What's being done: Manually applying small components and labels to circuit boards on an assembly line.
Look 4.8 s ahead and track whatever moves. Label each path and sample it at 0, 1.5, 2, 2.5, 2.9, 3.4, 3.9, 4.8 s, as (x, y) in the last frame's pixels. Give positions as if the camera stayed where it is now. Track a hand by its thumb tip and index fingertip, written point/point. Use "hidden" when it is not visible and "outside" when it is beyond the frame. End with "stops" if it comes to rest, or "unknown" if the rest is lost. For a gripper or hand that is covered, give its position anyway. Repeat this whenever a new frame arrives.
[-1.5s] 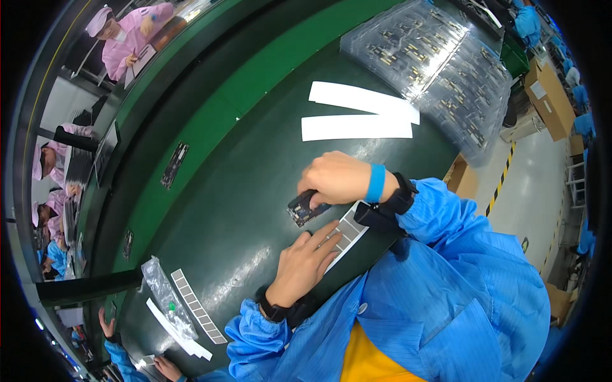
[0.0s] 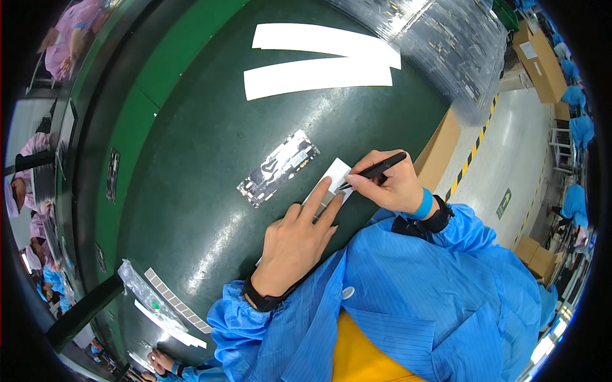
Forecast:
black tweezers: (375, 170) (358, 131) (334, 105) (334, 107) (335, 107) (336, 107) (334, 108) (379, 178)
left hand: (330, 229)/(339, 197) (324, 229)/(331, 193) (292, 187)/(300, 160) (293, 185)/(301, 159) (293, 184)/(301, 159) (293, 184)/(301, 159) (300, 180)/(300, 147) (334, 229)/(344, 199)
right hand: (350, 178)/(354, 175) (337, 132)/(342, 140) (308, 114)/(315, 121) (309, 115)/(316, 123) (309, 115)/(315, 122) (309, 115)/(315, 122) (308, 114)/(317, 122) (358, 186)/(358, 184)

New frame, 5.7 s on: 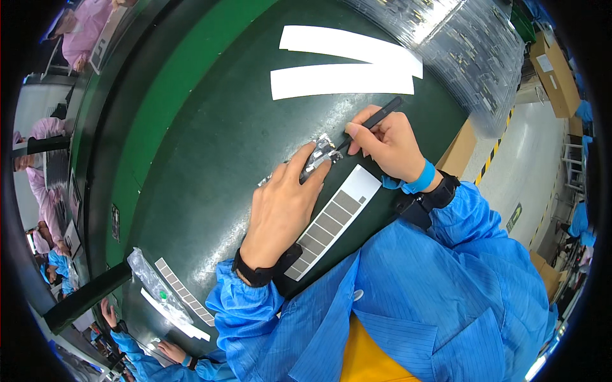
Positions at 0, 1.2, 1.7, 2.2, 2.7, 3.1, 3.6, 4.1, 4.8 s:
black circuit board: (304, 164) (306, 162) (301, 170) (261, 143) (153, 94) (131, 136) stops
black circuit board: hidden hidden hidden hidden hidden hidden (497, 17) (484, 11) (456, 98)
black tweezers: (371, 122) (380, 114) (394, 110) (389, 106) (387, 117) (432, 129) hidden hidden hidden
left hand: (314, 187)/(325, 166) (320, 186)/(331, 155) (323, 179)/(332, 144) (256, 155)/(251, 120) (167, 125)/(152, 99) (311, 244)/(318, 207) (302, 237)/(311, 206) (311, 235)/(316, 200) (320, 227)/(325, 193)
right hand: (350, 127)/(350, 132) (362, 112)/(360, 121) (377, 104)/(376, 114) (377, 100)/(373, 107) (373, 115)/(371, 121) (410, 115)/(400, 104) (502, 30)/(505, 28) (495, 22)/(495, 17) (467, 97)/(433, 68)

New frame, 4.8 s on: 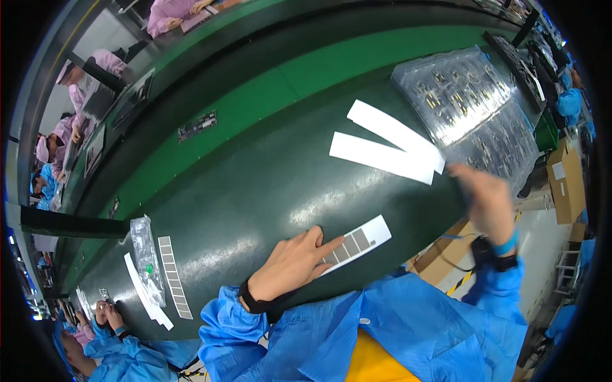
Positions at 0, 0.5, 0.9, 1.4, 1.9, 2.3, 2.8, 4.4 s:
black circuit board: (465, 191) (326, 210) (333, 209) (333, 209) (333, 209) (333, 209) (333, 209) hidden
black tweezers: hidden (356, 215) (415, 227) (409, 243) (411, 239) (411, 238) (414, 234) (391, 174)
left hand: (328, 265)/(344, 239) (336, 271)/(349, 252) (343, 274)/(362, 248) (353, 270)/(373, 244) (356, 268)/(376, 242) unknown
right hand: (473, 192)/(455, 165) (355, 221)/(338, 209) (411, 221)/(399, 213) (391, 235)/(393, 236) (392, 235)/(393, 235) (392, 233)/(393, 234) (397, 231)/(395, 231) (372, 175)/(373, 182)

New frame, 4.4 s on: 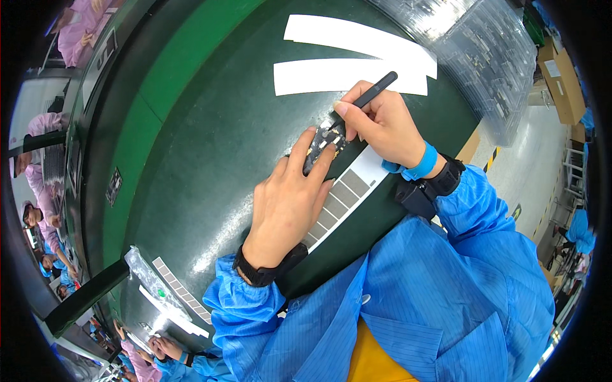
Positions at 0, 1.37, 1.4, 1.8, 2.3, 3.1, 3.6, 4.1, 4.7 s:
black circuit board: hidden (307, 164) (307, 164) (307, 164) (307, 164) (313, 154) (315, 154) (310, 147) (249, 122)
black tweezers: (364, 99) (416, 165) (416, 165) (413, 170) (422, 127) (378, 111) (377, 114) (411, 97) (445, 130)
right hand: (339, 108)/(343, 115) (400, 170)/(400, 163) (400, 170)/(401, 163) (396, 175)/(398, 170) (408, 128)/(411, 120) (361, 116)/(364, 107) (359, 119)/(363, 111) (394, 93)/(395, 88) (431, 124)/(430, 127)

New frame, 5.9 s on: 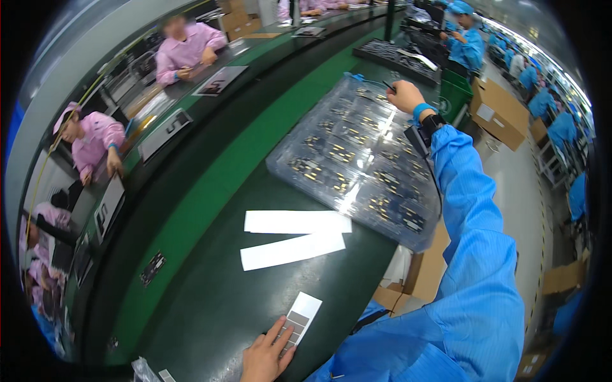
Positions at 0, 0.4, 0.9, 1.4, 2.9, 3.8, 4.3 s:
black circuit board: hidden (366, 95) (380, 75) (312, 284) (268, 312) stops
black tweezers: (391, 88) (386, 78) (379, 66) hidden (346, 303) (346, 303) (335, 279)
left hand: (291, 348)/(288, 329) (295, 348)/(292, 329) (295, 346)/(290, 326) (304, 346)/(309, 331) (309, 341)/(315, 322) (310, 343)/(315, 324) (297, 333)/(299, 319)
right hand: (390, 94)/(391, 92) (370, 99)/(375, 94) (388, 75)/(385, 69) (348, 281)/(325, 275) (331, 305)/(331, 305) (333, 306)/(331, 306) (325, 274)/(323, 281)

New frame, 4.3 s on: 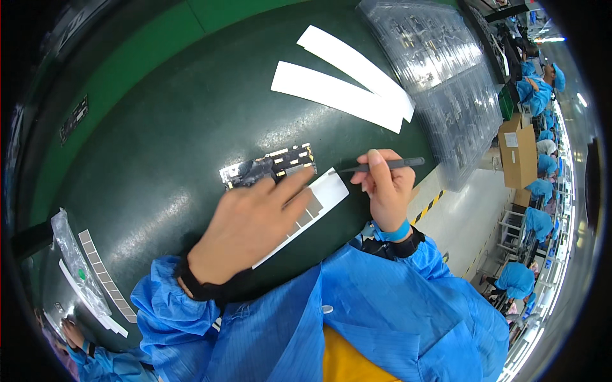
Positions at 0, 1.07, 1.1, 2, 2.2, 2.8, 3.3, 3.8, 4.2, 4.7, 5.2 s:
black circuit board: (269, 168) (277, 177) (277, 177) (278, 178) (277, 178) (276, 179) (269, 187) stops
black tweezers: (380, 166) (358, 167) (357, 167) (357, 166) (354, 167) (369, 162) (333, 242) (276, 271) (278, 268) (268, 230) (291, 252)
left hand: (292, 216)/(305, 197) (272, 200)/(287, 179) (272, 200)/(287, 179) (272, 201)/(287, 177) (270, 202)/(288, 178) (271, 198)/(298, 174) (251, 177)/(261, 150) (232, 171)/(233, 155) (234, 173)/(230, 163) (231, 172)/(224, 159) (223, 170)/(226, 138)
right hand: (374, 153)/(358, 160) (336, 160)/(329, 161) (337, 160)/(329, 161) (333, 160)/(328, 161) (332, 160)/(327, 161) (361, 148)/(348, 159) (286, 249)/(285, 239) (249, 265)/(216, 244) (250, 257)/(218, 235) (224, 236)/(241, 231) (256, 254)/(263, 235)

